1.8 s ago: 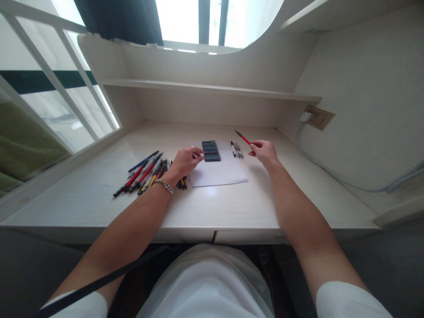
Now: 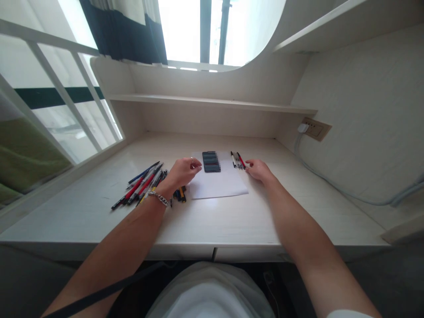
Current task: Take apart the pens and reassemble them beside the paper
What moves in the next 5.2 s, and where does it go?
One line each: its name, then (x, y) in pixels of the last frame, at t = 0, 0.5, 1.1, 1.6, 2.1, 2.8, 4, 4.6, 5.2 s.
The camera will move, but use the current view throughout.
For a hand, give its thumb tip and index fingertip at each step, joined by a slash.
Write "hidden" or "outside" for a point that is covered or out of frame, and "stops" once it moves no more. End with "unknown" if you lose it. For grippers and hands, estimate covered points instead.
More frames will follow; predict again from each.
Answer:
blue pen barrel: (142, 173) (142, 173) (144, 171) (189, 157) (217, 178) (210, 177) (212, 173) stops
left hand: (202, 167)/(202, 167) (145, 168)/(143, 169) (144, 175)/(143, 175) (183, 161)/(184, 160) (210, 178)/(212, 178) (204, 171)/(205, 172) (210, 174)/(209, 176) stops
right hand: (246, 168)/(245, 162) (224, 175)/(223, 177) (223, 178)/(221, 180) (229, 170)/(227, 172) (234, 168)/(233, 169) (224, 178)/(224, 177) (218, 175)/(219, 173) (219, 169)/(220, 173) (219, 169)/(220, 176)

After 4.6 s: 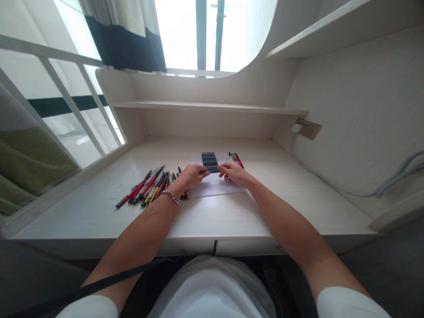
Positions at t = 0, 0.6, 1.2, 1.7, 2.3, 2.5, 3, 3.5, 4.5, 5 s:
blue pen barrel: (211, 172) (211, 173) (209, 173) (207, 174) (206, 173) (206, 173) (201, 172) stops
black pen grip section: hidden hidden hidden hidden hidden hidden (226, 170) (216, 173) stops
left hand: (209, 173)/(209, 176) (209, 174)/(211, 174) (207, 176)/(211, 174) (206, 176)/(212, 173) (206, 176)/(212, 173) (205, 176)/(210, 173) (200, 174)/(205, 172) stops

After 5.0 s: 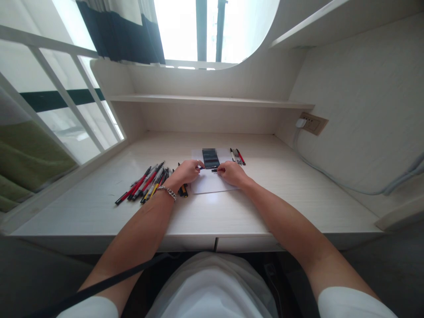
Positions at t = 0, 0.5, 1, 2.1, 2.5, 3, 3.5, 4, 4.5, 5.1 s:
blue pen barrel: (201, 168) (206, 169) (200, 165) (209, 170) (210, 170) (209, 170) (202, 167) (203, 168) (210, 168) (217, 178)
thin ink refill: hidden (213, 171) (216, 180) (216, 175) stops
left hand: (199, 170)/(204, 168) (204, 172)/(210, 170) (199, 168)/(204, 165) (213, 172)/(215, 169) (212, 171)/(214, 170) (212, 172)/(214, 171) (209, 169)/(210, 169) (211, 170)/(211, 170) (212, 172)/(212, 167) (214, 180)/(214, 178)
right hand: (219, 171)/(217, 172) (219, 169)/(216, 170) (226, 178)/(224, 179) (215, 169)/(214, 175) (216, 172)/(212, 172) (215, 175)/(211, 174) (222, 173)/(218, 173) (218, 173)/(216, 171) (221, 169)/(219, 169) (225, 177)/(223, 177)

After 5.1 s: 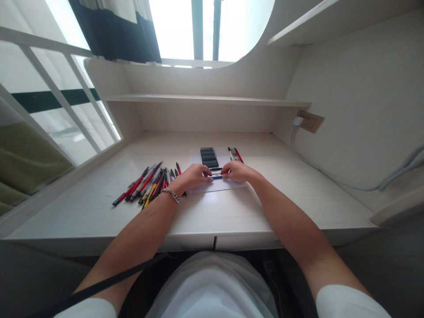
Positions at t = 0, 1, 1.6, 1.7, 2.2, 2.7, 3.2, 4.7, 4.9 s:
blue pen barrel: (215, 177) (216, 170) (210, 165) (210, 165) (211, 166) (212, 167) (208, 160) (209, 162) (211, 163)
thin ink refill: (216, 174) (216, 174) (216, 174) (216, 174) (216, 174) (216, 174) (215, 174) (225, 152) (226, 147)
left hand: (212, 179)/(212, 177) (214, 173)/(215, 174) (211, 170)/(209, 169) (211, 170)/(210, 169) (211, 171)/(210, 170) (211, 173)/(211, 171) (209, 166)/(208, 166) stops
right hand: (223, 176)/(222, 176) (219, 171)/(218, 170) (219, 175)/(216, 175) (219, 176)/(216, 176) (221, 163)/(219, 164) (217, 165)/(215, 166) (222, 170)/(219, 171) (227, 157)/(225, 157) (225, 156)/(224, 156)

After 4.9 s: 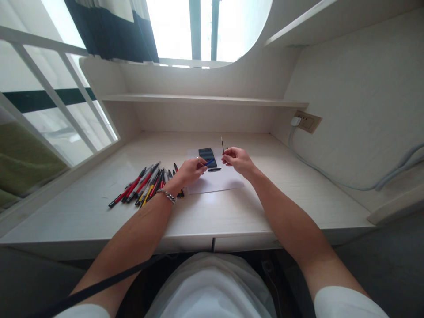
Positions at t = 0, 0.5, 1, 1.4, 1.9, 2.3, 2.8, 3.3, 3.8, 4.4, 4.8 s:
thin ink refill: (223, 148) (220, 159) (218, 164) (217, 163) (212, 152) (215, 158) (216, 161) stops
right hand: (223, 156)/(222, 156) (226, 162)/(222, 162) (225, 163)/(220, 163) (218, 164)/(215, 162) (216, 167)/(216, 168) (212, 173)/(212, 174) (227, 162)/(224, 162) stops

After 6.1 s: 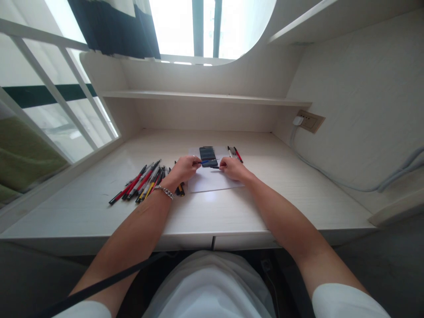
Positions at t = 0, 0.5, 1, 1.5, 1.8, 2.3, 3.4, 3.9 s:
black pen grip section: (217, 167) (227, 158) (226, 160) (225, 161) (225, 161) (224, 162) (216, 170) (216, 168)
right hand: (220, 168)/(221, 168) (232, 159)/(228, 159) (231, 160)/(226, 160) (230, 161)/(226, 160) (231, 161)/(226, 160) (230, 162)/(226, 161) (216, 166)/(215, 173) (215, 168)/(215, 174)

